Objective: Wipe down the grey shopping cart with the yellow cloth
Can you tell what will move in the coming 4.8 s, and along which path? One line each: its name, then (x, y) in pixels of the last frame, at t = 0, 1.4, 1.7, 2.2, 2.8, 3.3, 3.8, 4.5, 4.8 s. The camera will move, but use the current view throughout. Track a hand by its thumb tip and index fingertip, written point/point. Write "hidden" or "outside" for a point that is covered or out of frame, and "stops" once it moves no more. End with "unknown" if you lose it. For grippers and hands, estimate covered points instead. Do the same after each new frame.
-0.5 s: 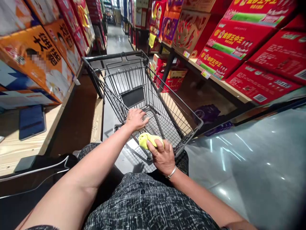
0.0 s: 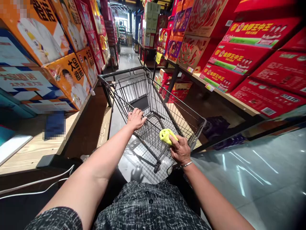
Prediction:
grey wire shopping cart: (151, 115) (149, 119) (146, 122) (145, 124) (144, 123) (149, 122) (151, 121) (150, 122) (149, 119)
yellow cloth: (167, 136) (154, 107) (102, 123) (88, 137) (119, 138) (128, 136) (123, 123) (147, 122) (124, 132)
left hand: (147, 117)/(145, 114) (101, 122)/(104, 115) (75, 127)/(84, 111) (14, 134)/(78, 111) (52, 136)/(95, 119) (103, 135)/(102, 123) (115, 136)/(115, 120) (118, 131)/(125, 123) (110, 131)/(121, 122)
right hand: (172, 145)/(168, 135) (157, 115)/(155, 103) (112, 131)/(103, 120) (92, 149)/(72, 151) (121, 145)/(111, 146) (128, 144)/(123, 145) (132, 133)/(122, 125) (151, 133)/(146, 121) (126, 140)/(118, 141)

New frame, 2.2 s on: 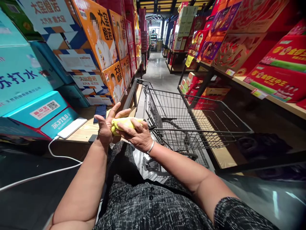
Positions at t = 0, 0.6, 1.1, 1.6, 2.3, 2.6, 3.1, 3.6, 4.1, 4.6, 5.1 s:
grey wire shopping cart: (175, 123) (174, 121) (176, 123) (178, 122) (177, 122) (176, 120) (176, 120) (176, 117) (174, 116) stops
yellow cloth: (124, 125) (146, 132) (153, 132) (151, 120) (173, 123) (150, 128) (164, 144) (162, 128) (168, 136) (173, 137) (180, 120)
left hand: (93, 112)/(122, 104) (109, 118)/(132, 112) (135, 126)/(135, 117) (143, 130)/(145, 116) (147, 126)/(153, 119) (140, 125)/(150, 118) (146, 124)/(146, 120) (152, 129)/(153, 123) (152, 127)/(150, 121) (151, 125)/(150, 121) (161, 127)/(161, 120)
right hand: (125, 136)/(114, 133) (147, 139)/(139, 137) (153, 140)/(148, 140) (158, 131)/(150, 121) (176, 134)/(172, 122) (150, 136)/(144, 135) (164, 146)/(162, 147) (163, 137)/(159, 136) (171, 139)/(167, 137) (174, 141)/(169, 140) (187, 129)/(180, 120)

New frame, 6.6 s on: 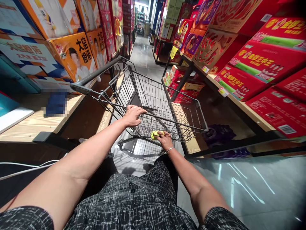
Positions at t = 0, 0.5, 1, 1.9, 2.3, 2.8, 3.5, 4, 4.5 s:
grey wire shopping cart: (145, 107) (146, 106) (146, 106) (152, 105) (150, 102) (150, 100) (146, 100) (144, 101) (147, 101)
yellow cloth: (157, 135) (164, 134) (182, 126) (191, 123) (173, 118) (196, 123) (182, 122) (164, 138) (178, 134)
left hand: (138, 119)/(146, 113) (139, 120)/(146, 114) (138, 119)/(145, 114) (154, 124)/(162, 114) (155, 123)/(161, 117) (157, 118)/(162, 114) (149, 105)/(147, 107) (146, 105)/(141, 108) (155, 111)/(158, 108)
right hand: (159, 138)/(156, 137) (164, 140)/(161, 139) (181, 132)/(177, 128) (192, 132)/(191, 121) (178, 130)/(173, 120) (199, 131)/(197, 123) (184, 132)/(182, 122) (166, 146)/(161, 143) (179, 141)/(174, 137)

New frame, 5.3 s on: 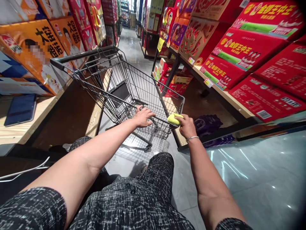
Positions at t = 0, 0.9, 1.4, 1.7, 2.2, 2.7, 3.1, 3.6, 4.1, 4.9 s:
grey wire shopping cart: (131, 97) (134, 96) (139, 91) (137, 91) (129, 92) (121, 96) (117, 95) (115, 96) stops
yellow cloth: (175, 119) (179, 116) (178, 115) (161, 115) (137, 127) (131, 145) (124, 121) (153, 110) (118, 137) (129, 128)
left hand: (152, 123)/(155, 117) (158, 119)/(160, 115) (158, 113)/(158, 111) (145, 108)/(143, 108) (128, 109)/(127, 109) (119, 118)/(122, 117) (115, 121)/(121, 121) (113, 126)/(117, 121) (104, 123)/(105, 128) (116, 134)/(118, 122)
right hand: (181, 125)/(174, 118) (181, 120)/(179, 121) (179, 120)/(177, 121) (165, 122)/(158, 120) (136, 135)/(132, 135) (132, 149)/(128, 151) (131, 128)/(123, 124) (156, 121)/(153, 110) (121, 142)/(118, 143) (132, 134)/(129, 134)

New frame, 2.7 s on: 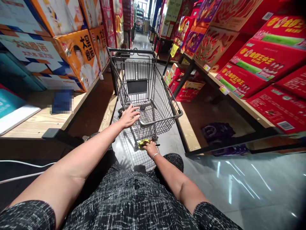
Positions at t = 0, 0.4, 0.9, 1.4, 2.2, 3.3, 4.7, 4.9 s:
grey wire shopping cart: (142, 96) (141, 95) (138, 96) (136, 96) (137, 94) (133, 95) (136, 94) (138, 94)
yellow cloth: (144, 143) (144, 119) (170, 111) (133, 134) (144, 126) (136, 116) (138, 137) (138, 132)
left hand: (139, 116)/(140, 115) (137, 118)/(141, 119) (134, 123)/(137, 119) (127, 119)/(126, 124) (135, 130)/(138, 120) (133, 129)/(133, 123) (127, 125)/(133, 117) (127, 125)/(132, 116)
right hand: (145, 147)/(141, 148) (149, 126)/(143, 122) (172, 122)/(169, 111) (136, 138)/(133, 139) (147, 132)/(143, 132) (144, 124)/(137, 118) (140, 141)/(136, 141) (141, 135)/(139, 136)

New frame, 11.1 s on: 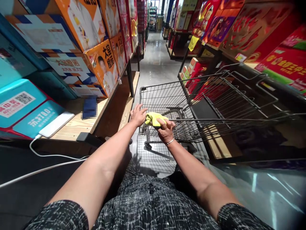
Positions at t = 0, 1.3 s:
yellow cloth: (155, 119) (157, 136)
left hand: (145, 113)/(148, 109) (158, 119)/(156, 114)
right hand: (156, 127)/(152, 125) (161, 138)/(158, 140)

